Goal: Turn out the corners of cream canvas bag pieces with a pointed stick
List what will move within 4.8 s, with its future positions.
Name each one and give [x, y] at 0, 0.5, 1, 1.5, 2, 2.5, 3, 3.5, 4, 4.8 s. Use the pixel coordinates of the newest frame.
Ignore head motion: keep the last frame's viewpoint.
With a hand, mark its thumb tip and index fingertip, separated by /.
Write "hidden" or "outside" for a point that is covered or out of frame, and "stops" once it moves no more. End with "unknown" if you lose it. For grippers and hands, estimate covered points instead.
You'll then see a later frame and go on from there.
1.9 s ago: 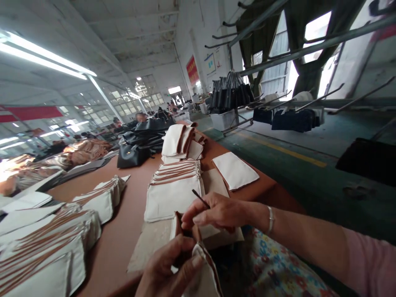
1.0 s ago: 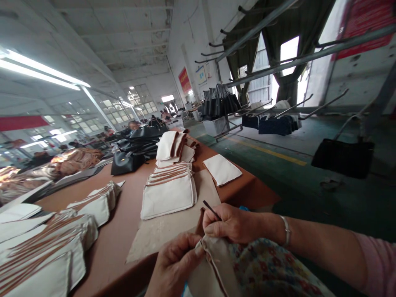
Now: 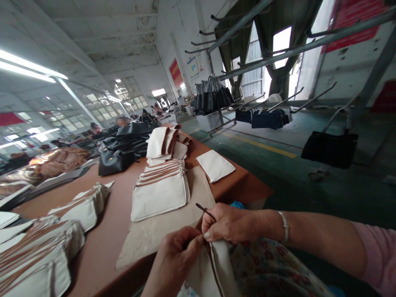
thin dark pointed stick: [206, 212] [207, 208] [211, 239] [209, 228] [208, 210] [211, 200] [210, 203] [212, 206] [213, 205] [215, 207]
cream canvas bag piece: [212, 269] [215, 268] [214, 272] [228, 276] [206, 265] [214, 255] [210, 258] [212, 261] [214, 261] [217, 264]
left hand: [205, 235]/[204, 250] [208, 236]/[202, 251] [206, 235]/[208, 245] [215, 245]/[218, 256] [201, 234]/[200, 250] [200, 229]/[201, 241] [202, 231]/[203, 241] [202, 236]/[202, 240] [209, 232]/[207, 242] [208, 233]/[206, 238]
right hand: [209, 241]/[208, 242] [206, 238]/[207, 237] [219, 241]/[232, 262] [216, 231]/[227, 253] [211, 240]/[202, 232] [208, 225]/[208, 226] [207, 230]/[207, 230] stops

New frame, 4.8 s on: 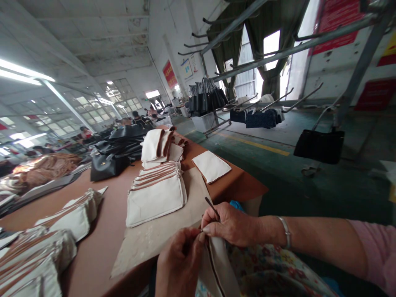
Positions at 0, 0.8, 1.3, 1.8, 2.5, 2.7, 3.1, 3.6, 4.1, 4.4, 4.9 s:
thin dark pointed stick: [212, 208] [216, 204] [216, 215] [228, 252] [208, 210] [209, 210] [212, 215] [209, 215] [212, 208] [211, 214] [210, 191]
cream canvas bag piece: [215, 266] [219, 262] [212, 264] [210, 270] [216, 262] [217, 263] [218, 268] [219, 267] [217, 263] [218, 266] [221, 258]
left hand: [206, 235]/[203, 240] [206, 230]/[205, 224] [208, 236]/[206, 248] [211, 239]/[210, 256] [202, 241]/[202, 253] [201, 241]/[200, 255] [203, 241]/[201, 255] [204, 239]/[202, 253] [204, 237]/[201, 254] stops
right hand: [206, 234]/[205, 234] [210, 234]/[208, 231] [211, 233]/[209, 237] [217, 244]/[214, 248] [208, 237]/[223, 234] [208, 241]/[220, 238] [210, 253]/[216, 243] [213, 242]/[215, 243] [208, 233]/[213, 238] [211, 242]/[215, 241] [208, 217]/[200, 206]

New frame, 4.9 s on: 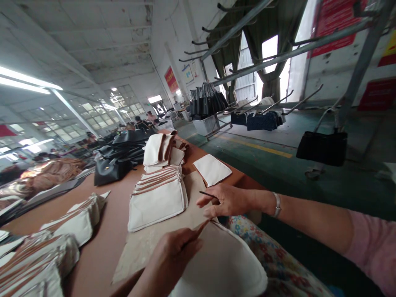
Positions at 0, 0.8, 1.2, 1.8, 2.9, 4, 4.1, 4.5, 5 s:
thin dark pointed stick: [209, 196] [201, 205] [197, 224] [203, 234] [206, 211] [219, 230] [220, 232] [209, 203] [205, 208]
cream canvas bag piece: [220, 262] [210, 263] [206, 281] [209, 274] [218, 264] [217, 263] [215, 263] [213, 259] [217, 264]
left hand: [202, 241]/[197, 257] [186, 284]/[184, 274] [201, 275]/[185, 268] [195, 244]/[194, 251] [196, 226]/[196, 237] [203, 232]/[201, 239] [202, 228]/[200, 238] [198, 227]/[195, 241] [190, 228]/[192, 243]
right hand: [207, 222]/[199, 211] [200, 223]/[197, 216] [196, 264]/[193, 253] [200, 239]/[202, 239] [205, 233]/[206, 234] [208, 228]/[207, 234] [211, 227]/[208, 234] [202, 215]/[205, 223] [199, 232]/[205, 232]

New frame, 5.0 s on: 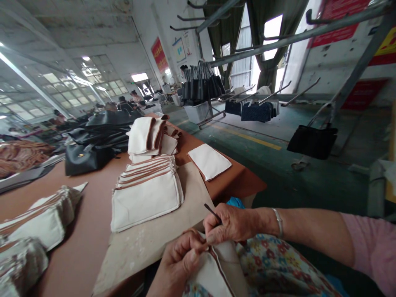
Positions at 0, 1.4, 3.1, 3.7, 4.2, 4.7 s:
thin dark pointed stick: [213, 213] hidden hidden hidden [177, 214] hidden
cream canvas bag piece: [220, 268] [140, 130] stops
cream canvas bag piece: [146, 204] [146, 204] hidden hidden [184, 267] [186, 275]
cream canvas bag piece: hidden hidden [152, 211] [144, 208] [149, 203] [149, 203]
left hand: [197, 245]/[200, 262] [139, 222]/[137, 215] unknown
right hand: [208, 247]/[214, 244] [151, 150]/[154, 153] [169, 189]/[170, 185] [140, 202]/[139, 195] [165, 250]/[162, 249] [188, 244]/[188, 245]

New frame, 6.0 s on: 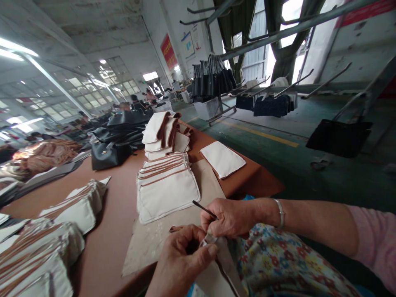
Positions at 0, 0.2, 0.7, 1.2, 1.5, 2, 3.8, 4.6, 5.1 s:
thin dark pointed stick: [205, 210] [206, 209] [207, 212] [212, 209] [215, 211] [222, 214] [210, 196] [217, 203] [212, 195]
cream canvas bag piece: [217, 268] [218, 269] [218, 269] [219, 267] [212, 269] [217, 271] [214, 248] [216, 251] [218, 241]
left hand: [216, 246]/[206, 251] [214, 251]/[208, 256] [211, 236]/[212, 249] [211, 239]/[212, 252] [206, 230]/[210, 248] [217, 241]/[211, 259] [188, 238]/[185, 250] [207, 233]/[209, 235] [209, 218]/[208, 231]
right hand: [215, 234]/[210, 238] [216, 232]/[210, 236] [214, 258]/[211, 236] [215, 241]/[211, 237] [216, 243]/[218, 246] [217, 241]/[216, 238] [206, 228]/[206, 224] [212, 232]/[210, 226] [211, 214]/[213, 220]

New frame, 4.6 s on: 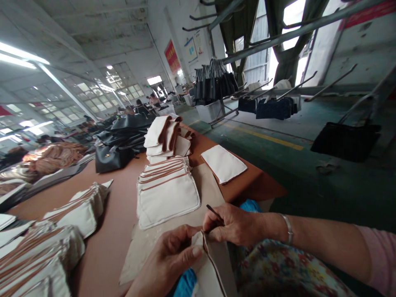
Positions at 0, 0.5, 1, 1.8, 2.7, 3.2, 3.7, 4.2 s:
thin dark pointed stick: [215, 213] [210, 204] [209, 201] hidden [222, 207] [224, 202] [219, 209] [218, 210]
cream canvas bag piece: [212, 266] [215, 254] [221, 251] [218, 256] [224, 259] [222, 260] [226, 263] [230, 266]
left hand: [203, 247]/[206, 248] [206, 229]/[205, 243] [207, 219]/[207, 232] [208, 218]/[213, 238] [205, 228]/[207, 250] [198, 230]/[203, 245] [206, 239]/[208, 238] [200, 241]/[207, 246]
right hand: [210, 244]/[207, 237] [209, 224]/[211, 230] [208, 235]/[209, 225] [217, 230]/[216, 234] [217, 234]/[220, 237] [219, 229]/[223, 232] [216, 243]/[212, 240] [217, 246]/[210, 244]

